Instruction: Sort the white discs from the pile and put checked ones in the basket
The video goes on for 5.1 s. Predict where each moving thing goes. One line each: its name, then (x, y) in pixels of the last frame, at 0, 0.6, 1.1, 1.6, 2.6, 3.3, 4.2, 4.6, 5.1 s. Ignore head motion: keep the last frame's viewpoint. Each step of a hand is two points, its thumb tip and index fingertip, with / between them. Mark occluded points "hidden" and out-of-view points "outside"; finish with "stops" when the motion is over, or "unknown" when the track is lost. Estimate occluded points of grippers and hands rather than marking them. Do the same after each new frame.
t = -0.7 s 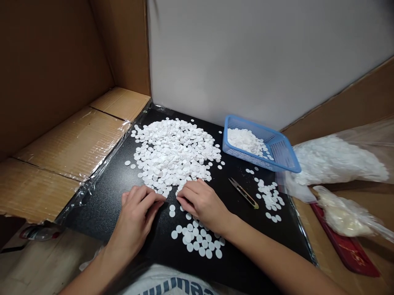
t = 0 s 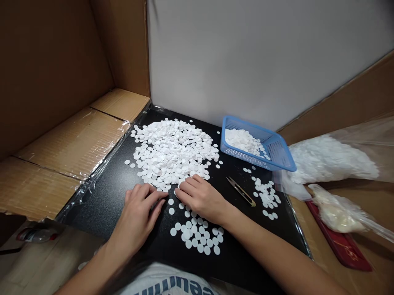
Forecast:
white plastic disc: hidden hidden hidden hidden hidden hidden (178, 196) (178, 198) (250, 182)
left hand: (161, 199)/(168, 197) (162, 200)/(168, 198) (178, 214)/(184, 215) (179, 200)/(187, 195) (176, 217)/(185, 214) (177, 218)/(187, 219) (180, 217)/(187, 216) (182, 217)/(188, 216) (187, 207)/(184, 207)
right hand: (179, 192)/(179, 196) (183, 191)/(191, 198) (189, 198)/(185, 203) (186, 185)/(185, 192) (200, 185)/(193, 188) (198, 192)/(188, 195) (189, 193)/(185, 192) (178, 197)/(180, 196) (252, 180)/(252, 185)

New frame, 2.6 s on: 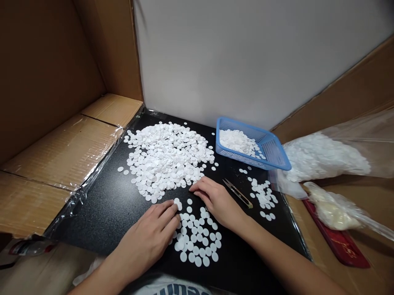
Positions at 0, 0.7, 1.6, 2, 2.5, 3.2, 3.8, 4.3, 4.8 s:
metal thread snips: (238, 193) (238, 193) (238, 193) (238, 193) (238, 193) (241, 186) (249, 192) hidden hidden
white plastic disc: hidden hidden hidden hidden hidden (183, 176) (230, 184) (233, 188) (235, 190)
white plastic disc: hidden hidden (174, 203) (174, 205) (247, 185) hidden hidden hidden hidden
left hand: (173, 226)/(182, 222) (173, 227)/(183, 228) (176, 226)/(183, 225) (177, 226)/(184, 225) (183, 214)/(181, 215) (186, 176)/(178, 176) (234, 182)/(230, 181) (242, 187)/(237, 189) (246, 189)/(239, 193)
right hand: (197, 191)/(189, 194) (194, 198)/(184, 202) (185, 199)/(181, 199) (174, 204)/(176, 203) (248, 182)/(248, 188) (239, 186)/(234, 184) (246, 194)/(240, 175) (245, 194)/(235, 179) (244, 195)/(234, 181)

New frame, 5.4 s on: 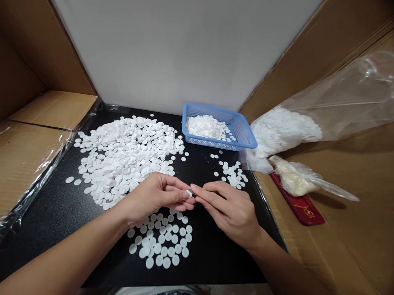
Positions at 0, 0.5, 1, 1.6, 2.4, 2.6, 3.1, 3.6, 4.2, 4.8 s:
metal thread snips: hidden (201, 188) hidden hidden (209, 175) (205, 178) (207, 188) stops
white plastic disc: (189, 193) (187, 188) (189, 187) (189, 189) (190, 194) (190, 196) (170, 171) hidden hidden hidden
left hand: (197, 194)/(195, 195) (195, 188)/(191, 190) (197, 185)/(192, 189) (199, 188)/(195, 191) (196, 195)/(198, 197) (198, 198)/(197, 199) (184, 171)/(181, 183) (36, 207)/(45, 205) (146, 255)/(148, 217) (157, 249)/(161, 209)
right hand: (201, 194)/(189, 186) (204, 189)/(192, 178) (203, 190)/(189, 178) (203, 191)/(189, 180) (207, 177)/(201, 166) (205, 178)/(198, 168) (169, 173)/(168, 179) (176, 195)/(180, 200) (167, 200)/(153, 203) (178, 209)/(174, 216)

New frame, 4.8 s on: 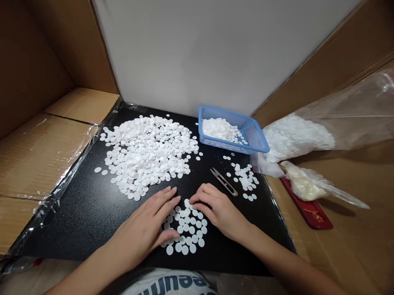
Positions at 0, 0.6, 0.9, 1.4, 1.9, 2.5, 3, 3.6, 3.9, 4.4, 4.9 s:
white plastic disc: hidden hidden (194, 207) (234, 174) (236, 176) hidden hidden hidden hidden hidden hidden
white plastic disc: hidden hidden hidden hidden (201, 220) (233, 179) hidden hidden hidden hidden hidden
left hand: (178, 234)/(181, 200) (188, 251)/(200, 192) (188, 242)/(199, 186) (186, 248)/(203, 199) (187, 211)/(198, 203) (182, 195)/(192, 192) (135, 180)/(154, 175) (148, 235)/(155, 195) (156, 239)/(167, 202) (160, 203)/(167, 201) (161, 190)/(168, 188)
right hand: (195, 201)/(191, 207) (193, 206)/(193, 211) (194, 207)/(192, 207) (233, 168)/(234, 172) (201, 221)/(203, 224) (233, 180)/(235, 183) (199, 259)/(199, 191) (179, 261)/(184, 196) (178, 247)/(175, 195) (170, 191)/(157, 186) (190, 182)/(185, 184)

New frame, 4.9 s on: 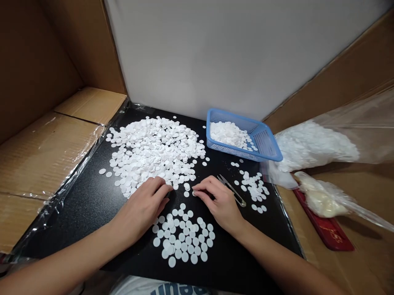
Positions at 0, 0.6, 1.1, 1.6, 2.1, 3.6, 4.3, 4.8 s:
left hand: (166, 196)/(173, 194) (175, 200)/(174, 200) (172, 205)/(169, 208) (168, 198)/(174, 199) (163, 204)/(170, 209) (162, 188)/(171, 190) (169, 203)/(181, 201) (178, 216)/(189, 202)
right hand: (196, 189)/(191, 191) (193, 191)/(191, 191) (184, 191)/(183, 194) (186, 200)/(181, 205) (196, 195)/(192, 197) (195, 191)/(194, 196) (196, 195)/(195, 197) (202, 184)/(203, 188)

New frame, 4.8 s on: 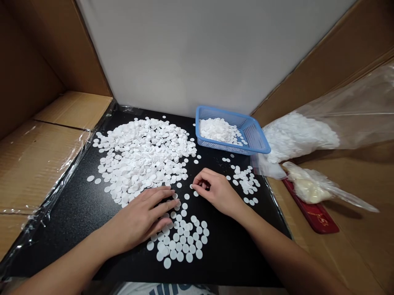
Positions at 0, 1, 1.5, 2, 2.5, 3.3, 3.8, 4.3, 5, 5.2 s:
white plastic disc: hidden hidden hidden (179, 186) (177, 200) hidden hidden hidden hidden hidden
left hand: (170, 218)/(181, 203) (149, 189)/(158, 185) (151, 203)/(165, 202) (158, 199)/(167, 201) (163, 190)/(165, 194) (163, 195)/(161, 196) (164, 193)/(166, 196) (156, 192)/(155, 196) (152, 187)/(157, 190) (142, 180)/(152, 178)
right hand: (193, 183)/(195, 188) (191, 194)/(189, 199) (189, 194)/(174, 192) (182, 193)/(177, 192) (178, 196)/(181, 202) (177, 194)/(177, 198) (177, 193)/(171, 198) (182, 188)/(180, 191) (184, 189)/(179, 191) (179, 191)/(172, 196)

